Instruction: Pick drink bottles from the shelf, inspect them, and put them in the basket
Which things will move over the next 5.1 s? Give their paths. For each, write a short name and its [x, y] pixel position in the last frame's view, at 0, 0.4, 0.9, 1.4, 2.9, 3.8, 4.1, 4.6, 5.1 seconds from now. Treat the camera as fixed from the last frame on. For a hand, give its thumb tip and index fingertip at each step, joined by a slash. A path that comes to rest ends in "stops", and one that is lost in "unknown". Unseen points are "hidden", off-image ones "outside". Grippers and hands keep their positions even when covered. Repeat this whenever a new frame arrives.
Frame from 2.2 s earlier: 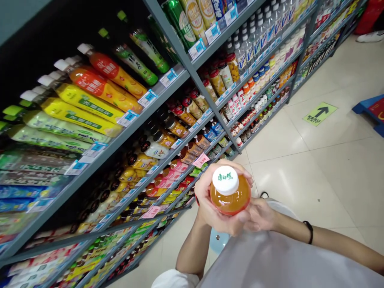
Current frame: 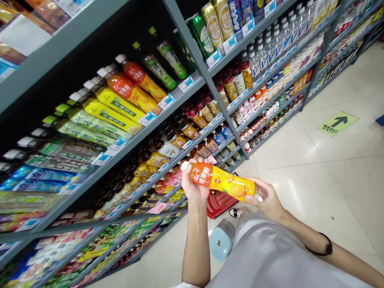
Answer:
orange juice bottle with white cap: [221, 181] [222, 184] [221, 182] [218, 184] [222, 185] [224, 188] [223, 190] [224, 195] [222, 189]
left hand: [190, 165]/[195, 164] [193, 165]/[200, 162] [195, 163]/[201, 163] [191, 165]/[198, 165] [195, 167]/[197, 169] [195, 172]/[197, 175] stops
right hand: [243, 197]/[241, 180] [248, 182]/[233, 210] [239, 205]/[242, 183] [243, 203]/[239, 198] [243, 199]/[244, 195] [246, 206]/[246, 184] [244, 212]/[246, 188] [244, 214]/[249, 205] [242, 210]/[242, 189]

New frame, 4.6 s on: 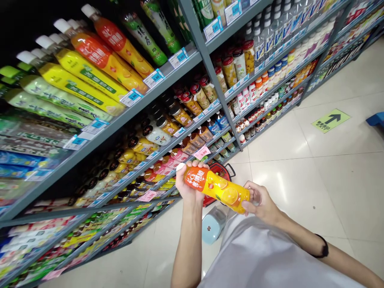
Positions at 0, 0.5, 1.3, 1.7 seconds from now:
orange juice bottle with white cap: [217, 187] [215, 181] [212, 184] [208, 182]
right hand: [238, 208]/[243, 198] [235, 204]/[236, 182] [235, 200]/[237, 188] [231, 185]/[228, 192]

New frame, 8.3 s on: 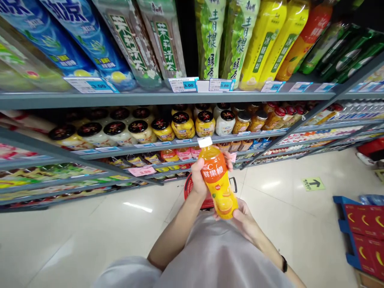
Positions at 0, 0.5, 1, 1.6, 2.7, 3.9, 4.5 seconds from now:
orange juice bottle with white cap: [217, 179] [222, 176] [218, 186] [223, 185] [234, 190] [240, 190] [223, 182]
left hand: [201, 157]/[218, 151] [202, 153]/[214, 151] [197, 157]/[212, 159] [208, 152]/[230, 157] [211, 166]/[237, 158] [240, 193]/[233, 152] [211, 164]/[215, 149]
right hand: [232, 212]/[220, 202] [232, 202]/[248, 186] unknown

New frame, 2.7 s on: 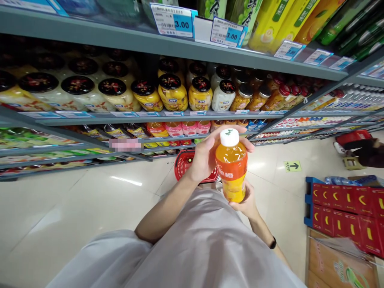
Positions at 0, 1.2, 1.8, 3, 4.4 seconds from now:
orange juice bottle with white cap: [232, 170] [237, 170] [219, 161] [218, 169] [218, 167]
left hand: [214, 138]/[243, 134] [243, 172]/[237, 127] [210, 139]/[213, 123] [218, 134]/[220, 140] [211, 131]/[210, 137]
right hand: [227, 203]/[230, 181] [241, 185]/[220, 195] [237, 188]/[224, 182] [210, 202]/[229, 185] [235, 194]/[225, 179]

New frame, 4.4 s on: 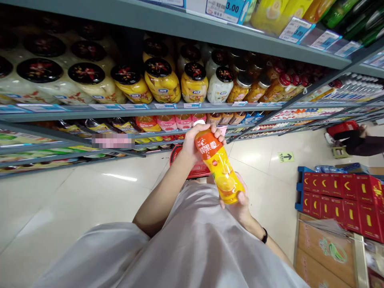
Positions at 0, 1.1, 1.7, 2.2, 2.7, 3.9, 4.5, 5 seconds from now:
orange juice bottle with white cap: [218, 165] [211, 164] [210, 164] [207, 160] [208, 163] [246, 167] [316, 194] [342, 216]
left hand: [210, 125]/[209, 132] [205, 126]/[202, 130] [201, 127]/[198, 132] [192, 123]/[189, 130] [195, 128]/[192, 132] [240, 139]/[237, 139] [333, 168]/[327, 170] [367, 197]/[354, 196]
right hand: [237, 193]/[225, 176] [206, 198]/[226, 182] [214, 200]/[216, 181] [205, 194]/[224, 168] [208, 197]/[226, 173] [244, 194]/[262, 180] [305, 218]/[306, 202] [343, 238]/[318, 220]

